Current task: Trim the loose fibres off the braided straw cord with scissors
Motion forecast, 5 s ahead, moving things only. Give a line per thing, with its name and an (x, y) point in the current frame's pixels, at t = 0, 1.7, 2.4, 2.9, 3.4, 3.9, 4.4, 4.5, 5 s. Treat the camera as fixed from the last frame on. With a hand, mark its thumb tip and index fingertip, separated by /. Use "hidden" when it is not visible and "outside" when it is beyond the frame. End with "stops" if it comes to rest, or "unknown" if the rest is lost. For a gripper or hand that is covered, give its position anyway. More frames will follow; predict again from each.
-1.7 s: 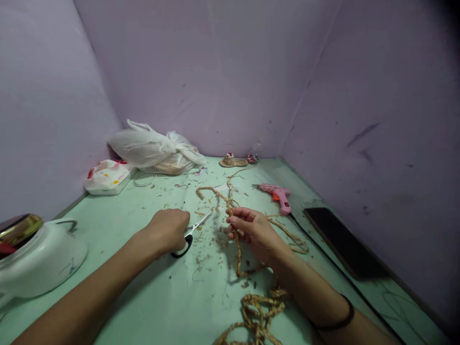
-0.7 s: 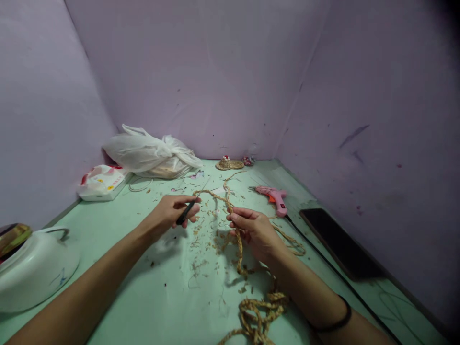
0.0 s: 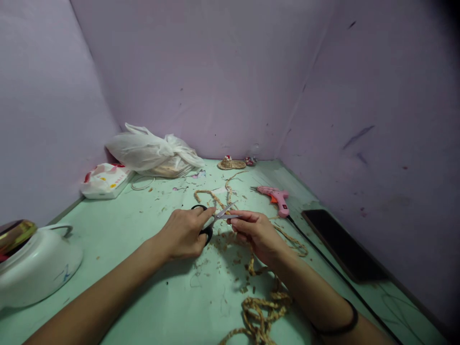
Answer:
black-handled scissors: (213, 220) (207, 206) (209, 217) (200, 207) (202, 197) (201, 199) (212, 216) stops
braided straw cord: (252, 261) (246, 262) (246, 259) (239, 249) (231, 258) (242, 244) (247, 235) stops
left hand: (202, 234)/(217, 210) (207, 222)/(210, 210) (200, 230)/(212, 206) (210, 206)/(208, 207) (212, 208)/(208, 195) (204, 218)/(206, 204) (200, 227)/(211, 210) (200, 227)/(210, 210) (200, 228)/(215, 213)
right hand: (229, 222)/(226, 214) (234, 227)/(225, 210) (240, 228)/(230, 214) (227, 223)/(218, 227) (216, 244)/(217, 238) (229, 221)/(229, 211) (235, 214)/(236, 205) stops

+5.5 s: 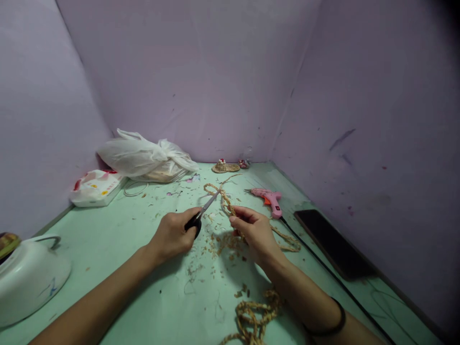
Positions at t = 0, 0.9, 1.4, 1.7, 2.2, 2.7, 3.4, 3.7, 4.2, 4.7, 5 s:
black-handled scissors: (201, 213) (207, 221) (208, 221) (207, 219) (207, 220) (206, 222) (203, 216) (204, 216) (202, 214) (209, 222) (207, 220)
left hand: (192, 227)/(205, 214) (195, 235)/(205, 216) (195, 235)/(205, 216) (194, 231)/(205, 214) (193, 232)/(205, 214) (193, 233)/(207, 218) (197, 230)/(204, 212) (197, 230)/(206, 213) (198, 228)/(204, 212) (200, 237)/(206, 215) (199, 235)/(205, 213)
right hand: (228, 216)/(228, 208) (231, 214)/(229, 213) (233, 211)/(228, 209) (235, 212)/(230, 210) (236, 212)/(230, 208) (235, 213)/(229, 210) (236, 222)/(233, 216) (236, 222)/(231, 214) (235, 220)/(230, 214) (235, 217)/(229, 209) (235, 214)/(230, 207)

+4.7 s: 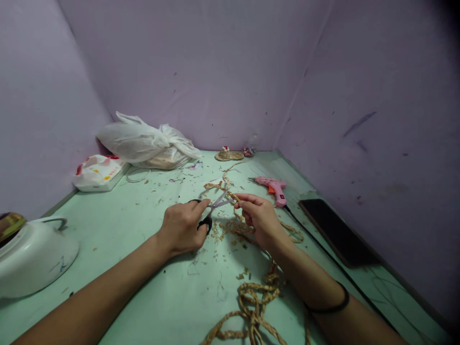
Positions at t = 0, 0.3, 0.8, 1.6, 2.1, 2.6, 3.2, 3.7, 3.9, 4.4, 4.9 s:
black-handled scissors: (211, 208) (210, 206) (207, 206) (203, 202) (205, 208) (201, 199) (207, 205) (212, 208) (213, 210) (211, 214) (200, 196)
braided straw cord: (239, 219) (239, 218) (239, 218) (241, 213) (242, 213) (242, 213) (248, 237) (244, 249) (244, 251) (242, 252) (244, 248)
left hand: (202, 222)/(209, 201) (202, 221)/(208, 200) (198, 219)/(207, 200) (193, 213)/(206, 200) (192, 220)/(209, 209) (189, 212)/(202, 205) (199, 218)/(210, 205) (200, 223)/(213, 201) (200, 226)/(213, 202) (197, 225)/(215, 211) (197, 209)/(204, 195)
right hand: (239, 203)/(233, 196) (239, 201)/(233, 194) (240, 200)/(234, 193) (252, 199)/(241, 189) (252, 200)/(240, 189) (249, 196)/(241, 186) (238, 200)/(234, 201) (230, 206)/(230, 212) (228, 208)/(228, 217) (228, 207)/(229, 216) (229, 207)/(227, 205)

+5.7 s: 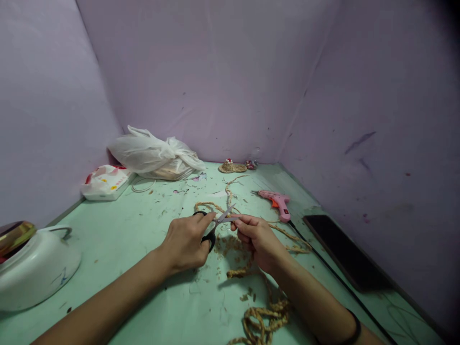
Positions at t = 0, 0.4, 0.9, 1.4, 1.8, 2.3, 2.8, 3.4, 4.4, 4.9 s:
black-handled scissors: (216, 223) (215, 225) (215, 227) (209, 213) (214, 223) (213, 225) (211, 228) (207, 214) (184, 198) (186, 202)
braided straw cord: (249, 266) (248, 267) (247, 267) (247, 266) (249, 266) (248, 267) (247, 269) (247, 268) (237, 272) (239, 278)
left hand: (205, 240)/(216, 215) (201, 242)/(217, 217) (202, 240)/(215, 232) (199, 229)/(212, 211) (200, 238)/(214, 215) (198, 241)/(216, 216) (194, 239)/(211, 227) (196, 228)/(212, 208) (198, 207)/(190, 194) (199, 208)/(190, 195)
right hand: (233, 223)/(230, 221) (230, 223)/(229, 229) (232, 222)/(229, 227) (233, 220)/(227, 217) (231, 223)/(229, 227) (230, 227)/(227, 232) (229, 230)/(228, 237) (231, 227)/(226, 218) (214, 244)/(208, 244) (214, 253)/(212, 248)

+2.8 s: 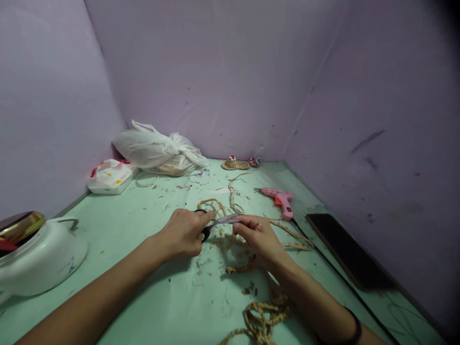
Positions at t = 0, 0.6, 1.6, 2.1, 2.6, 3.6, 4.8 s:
black-handled scissors: (214, 223) (211, 210) (189, 193) (190, 197) (193, 199) (215, 218) (211, 214)
braided straw cord: (250, 264) (250, 262) (240, 266) (243, 272) (246, 267) (256, 264) (264, 268)
left hand: (198, 233)/(215, 223) (200, 222)/(216, 204) (202, 202)/(194, 189) (203, 203)/(194, 191) (211, 208)/(198, 195) (203, 231)/(216, 210) (197, 224)/(214, 217)
right hand: (232, 225)/(232, 233) (235, 223)/(229, 213) (218, 238)/(212, 238) (218, 247)/(216, 242) (223, 236)/(221, 231) (233, 220)/(233, 220) (236, 222)/(234, 217)

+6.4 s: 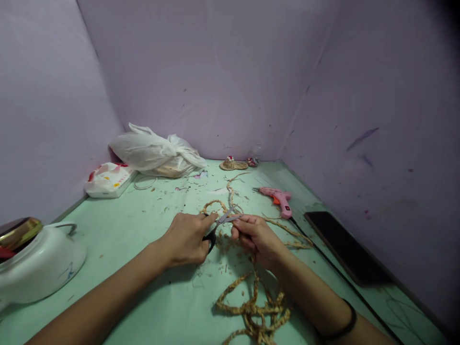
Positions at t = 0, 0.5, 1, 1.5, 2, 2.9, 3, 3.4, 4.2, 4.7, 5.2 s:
black-handled scissors: (217, 223) (218, 226) (207, 205) (212, 213) (217, 222) (213, 214) (214, 215) (214, 219) (214, 223) (205, 216) (194, 223)
left hand: (205, 240)/(220, 220) (203, 241)/(220, 232) (203, 220)/(210, 204) (203, 228)/(215, 207) (203, 236)/(218, 214) (203, 230)/(217, 207) (201, 231)/(216, 205) (198, 232)/(213, 213) (202, 231)/(215, 225) (195, 230)/(205, 228) (199, 212)/(201, 203)
right hand: (232, 222)/(235, 233) (232, 220)/(237, 232) (230, 223)/(230, 217) (239, 220)/(238, 212) (236, 224)/(235, 217) (237, 223)/(234, 217) (238, 223)/(236, 216) (237, 225)/(231, 219) (238, 223)/(236, 219) (239, 218)/(237, 208) (238, 217)/(235, 208)

